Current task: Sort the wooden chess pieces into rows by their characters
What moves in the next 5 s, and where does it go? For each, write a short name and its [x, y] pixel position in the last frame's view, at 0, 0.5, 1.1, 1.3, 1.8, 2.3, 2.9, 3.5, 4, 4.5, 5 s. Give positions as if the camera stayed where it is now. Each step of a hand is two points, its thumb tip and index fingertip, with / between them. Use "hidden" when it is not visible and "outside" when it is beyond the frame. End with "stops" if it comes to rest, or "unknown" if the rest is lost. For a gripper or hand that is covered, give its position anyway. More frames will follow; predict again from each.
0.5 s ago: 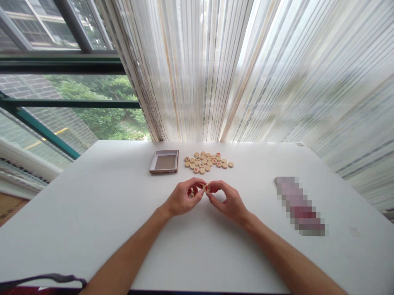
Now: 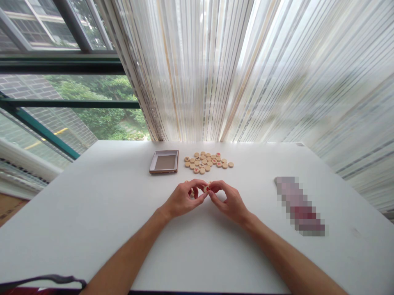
round wooden chess piece with red character: [206, 189] [206, 190] [207, 192] [207, 192] [206, 189] [202, 187] [187, 184] [182, 203] stops
left hand: [206, 195]/[209, 185] [206, 199]/[211, 190] [206, 198]/[210, 191] [206, 198]/[210, 189] [206, 195]/[209, 186] [203, 193]/[203, 185] [189, 190]/[189, 183] [181, 209]/[182, 203] stops
right hand: [210, 193]/[209, 188] [209, 193]/[211, 192] [211, 191]/[211, 192] [211, 191]/[211, 191] [212, 193]/[210, 188] [212, 191]/[211, 187] [215, 186]/[213, 184] stops

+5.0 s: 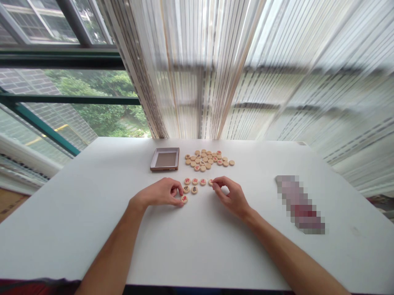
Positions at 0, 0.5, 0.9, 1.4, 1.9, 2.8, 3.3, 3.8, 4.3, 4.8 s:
round wooden chess piece with red character: [220, 162] [220, 162] [220, 162] [220, 162] [220, 163] [224, 173] [212, 182] [207, 187] stops
left hand: [183, 205]/[181, 199] [184, 205]/[181, 198] [189, 181]/[183, 184] [195, 178]/[201, 170] [196, 177]/[202, 169] [195, 179]/[202, 176] [203, 184]/[203, 179] [206, 187]/[207, 184] [206, 186]/[206, 185] [205, 189]/[208, 184]
right hand: [215, 185]/[212, 184] [215, 184]/[213, 184] [221, 178]/[219, 177] [217, 177]/[213, 172] [219, 174]/[217, 164] [223, 175]/[220, 174] [215, 184]/[214, 181] [209, 193]/[207, 188] stops

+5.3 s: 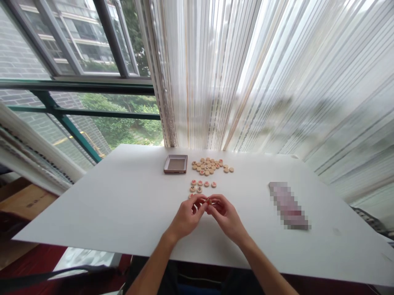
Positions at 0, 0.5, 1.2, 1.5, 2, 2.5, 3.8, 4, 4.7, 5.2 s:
round wooden chess piece with red character: [207, 202] [207, 207] stops
left hand: [208, 204]/[209, 198] [206, 211]/[208, 204] [206, 211]/[207, 204] [207, 212]/[208, 205] [207, 211]/[209, 205] [205, 213]/[207, 208] [203, 213]/[204, 205] [203, 213]/[204, 206] [207, 211]/[205, 210] [203, 206]/[206, 209]
right hand: [210, 205]/[209, 199] [210, 211]/[208, 204] [210, 212]/[208, 205] [211, 211]/[208, 205] [211, 210]/[209, 205] [208, 212]/[206, 208] [208, 212]/[206, 207] [206, 213]/[205, 208] stops

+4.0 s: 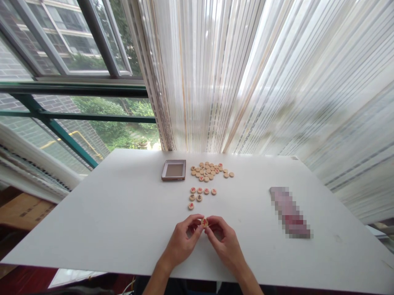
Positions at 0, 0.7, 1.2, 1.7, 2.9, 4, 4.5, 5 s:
right hand: [208, 228]/[206, 222] [208, 230]/[207, 226] [207, 229]/[208, 222] [210, 226]/[209, 219] [214, 223]/[211, 222] [208, 231]/[207, 223] stops

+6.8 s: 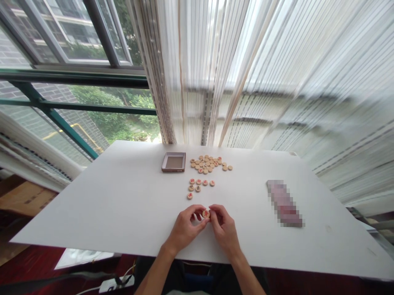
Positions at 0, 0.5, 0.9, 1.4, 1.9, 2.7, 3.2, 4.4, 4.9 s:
round wooden chess piece with red character: [206, 214] [186, 206] [186, 204] stops
left hand: [208, 219]/[207, 211] [188, 210]/[186, 204] [188, 206]/[186, 202] [189, 207]/[187, 201] [189, 207]/[187, 201] [186, 205]/[191, 195] [187, 205]/[192, 194] [188, 206]/[188, 199] [185, 205]/[185, 199]
right hand: [212, 211]/[210, 209] [211, 212]/[208, 210] [211, 212]/[209, 210] [210, 212]/[208, 211] [209, 212]/[207, 211] [209, 212]/[207, 211] [208, 213]/[206, 212] [219, 190]/[217, 190] [226, 156]/[218, 154]

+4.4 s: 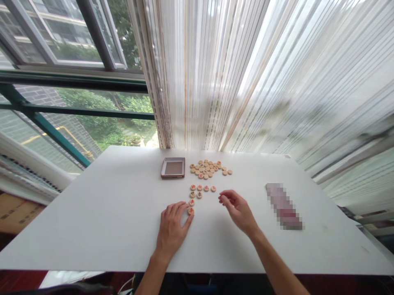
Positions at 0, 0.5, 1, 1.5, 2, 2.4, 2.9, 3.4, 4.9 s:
round wooden chess piece with red character: [219, 163] [219, 163] [238, 169] [215, 217] [208, 219] [208, 223] [207, 221] [208, 221] [210, 225]
left hand: [191, 214]/[190, 207] [188, 213]/[187, 207] [187, 213]/[186, 208] [191, 218]/[192, 215] [210, 222]/[209, 218] [208, 224]/[207, 218] [208, 225]/[208, 216] [208, 225]/[208, 215] [210, 231]/[212, 221]
right hand: [223, 197]/[220, 196] [226, 161]/[218, 158] [238, 170]/[236, 169] [218, 220]/[213, 216] [213, 229]/[209, 218] [212, 230]/[209, 224] [213, 226]/[208, 217] [213, 226]/[209, 218] [211, 227]/[211, 225]

